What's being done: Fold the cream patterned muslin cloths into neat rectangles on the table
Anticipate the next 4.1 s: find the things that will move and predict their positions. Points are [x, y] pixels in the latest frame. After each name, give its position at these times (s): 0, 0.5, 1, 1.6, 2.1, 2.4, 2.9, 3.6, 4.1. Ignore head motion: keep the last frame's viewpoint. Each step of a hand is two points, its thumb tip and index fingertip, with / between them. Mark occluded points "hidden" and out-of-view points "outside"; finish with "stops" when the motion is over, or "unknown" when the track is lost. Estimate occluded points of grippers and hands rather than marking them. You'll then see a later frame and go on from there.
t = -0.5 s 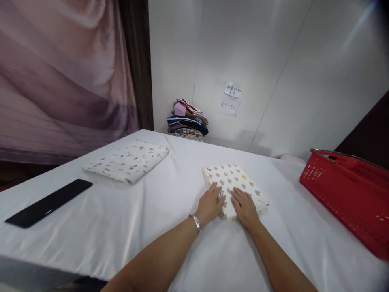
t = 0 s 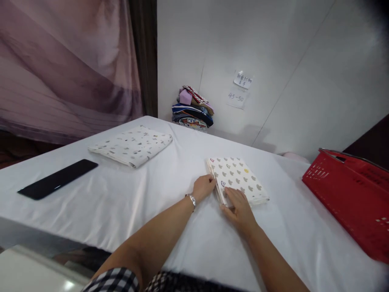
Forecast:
left hand: [215, 180]/[213, 186] [218, 183]/[217, 191] [220, 187]/[218, 194] [222, 186]/[220, 193] [220, 188]/[218, 193] [222, 180]/[217, 190] [224, 186]/[216, 192] [231, 197]/[226, 200] [235, 201]/[233, 203]
right hand: [223, 206]/[223, 189] [226, 203]/[224, 195] [226, 203]/[224, 197] [233, 200]/[227, 196] [232, 202]/[225, 198] [231, 205]/[222, 201] [254, 196]/[248, 194] [265, 190]/[262, 189] [267, 190]/[264, 188]

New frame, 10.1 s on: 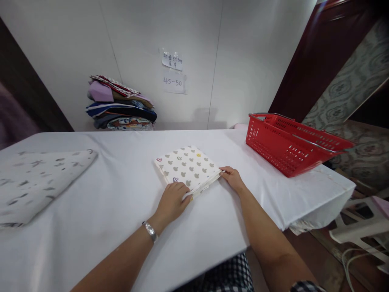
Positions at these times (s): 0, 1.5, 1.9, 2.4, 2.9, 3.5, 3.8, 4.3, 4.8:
cream mushroom-print muslin cloth: [188, 169] [186, 169] [186, 171] [188, 173] [194, 171] [195, 168] [196, 168] [195, 167] [192, 174]
left hand: [190, 194]/[189, 195] [190, 198]/[194, 198] [196, 202]/[195, 200] [172, 185]/[172, 178] [189, 194]/[190, 187] [164, 183]/[165, 172] [165, 180]/[163, 170] [165, 177]/[165, 167] [157, 197]/[164, 187]
right hand: [220, 173]/[218, 170] [210, 177]/[206, 172] [201, 180]/[198, 174] [209, 167]/[210, 162] [211, 159]/[209, 150] [195, 176]/[191, 170] [194, 174]/[191, 169] [204, 189]/[199, 178] [213, 193]/[206, 185]

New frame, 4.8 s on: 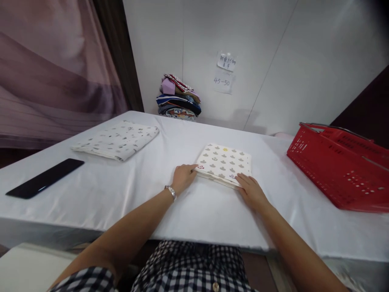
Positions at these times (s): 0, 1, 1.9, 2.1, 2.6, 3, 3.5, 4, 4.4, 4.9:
left hand: [194, 172]/[199, 167] [214, 176]/[217, 171] [214, 174]/[217, 172] [214, 176]/[218, 172] [215, 174]/[218, 173] [214, 175]/[217, 175] [215, 176]/[217, 175] [219, 176]/[219, 176] [217, 174]/[218, 175] [214, 175]/[219, 176]
right hand: [240, 187]/[234, 178] [235, 181]/[229, 175] [235, 183]/[229, 177] [235, 181]/[229, 177] [236, 181]/[231, 176] [235, 181]/[229, 178] [233, 183]/[229, 179] [231, 182]/[228, 177] [233, 180]/[229, 178] [234, 181]/[228, 179]

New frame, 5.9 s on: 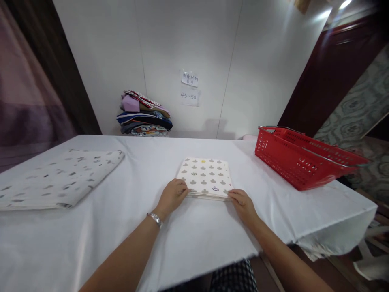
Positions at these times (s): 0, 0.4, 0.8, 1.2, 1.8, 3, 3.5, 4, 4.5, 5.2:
left hand: [190, 189]/[187, 194] [191, 190]/[193, 182] [193, 194]/[196, 185] [193, 193]/[196, 185] [193, 194]/[196, 186] [192, 192]/[196, 184] [192, 192]/[196, 184] [193, 192]/[196, 185] [191, 196]/[195, 183] [183, 194]/[193, 182]
right hand: [232, 198]/[227, 196] [232, 175]/[229, 175] [225, 171]/[227, 173] [229, 171]/[229, 174] [227, 166]/[227, 171] [188, 175]/[189, 164] [210, 165]/[214, 160] [206, 177]/[205, 171] [214, 197]/[211, 183] [216, 195]/[212, 183]

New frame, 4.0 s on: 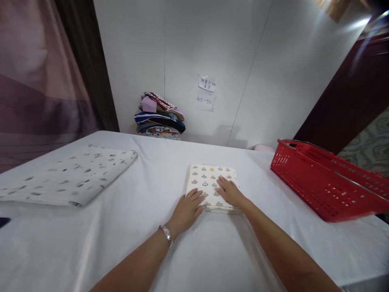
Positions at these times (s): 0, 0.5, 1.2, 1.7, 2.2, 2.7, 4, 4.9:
cream mushroom-print muslin cloth: [213, 187] [213, 187] [216, 188] [223, 197] [236, 214] [207, 201] [208, 197] [203, 193]
left hand: [203, 207]/[206, 198] [200, 209]/[206, 196] [192, 207]/[203, 194] [197, 203]/[210, 181] [194, 180]/[203, 153] [194, 167]/[187, 162] [190, 185]/[184, 177] [192, 178]/[188, 164]
right hand: [217, 189]/[216, 182] [226, 214]/[223, 197] [228, 212]/[224, 198] [241, 215]/[233, 197] [273, 199]/[271, 172] [227, 177]/[228, 171] [235, 187]/[237, 193] [215, 178]/[217, 170]

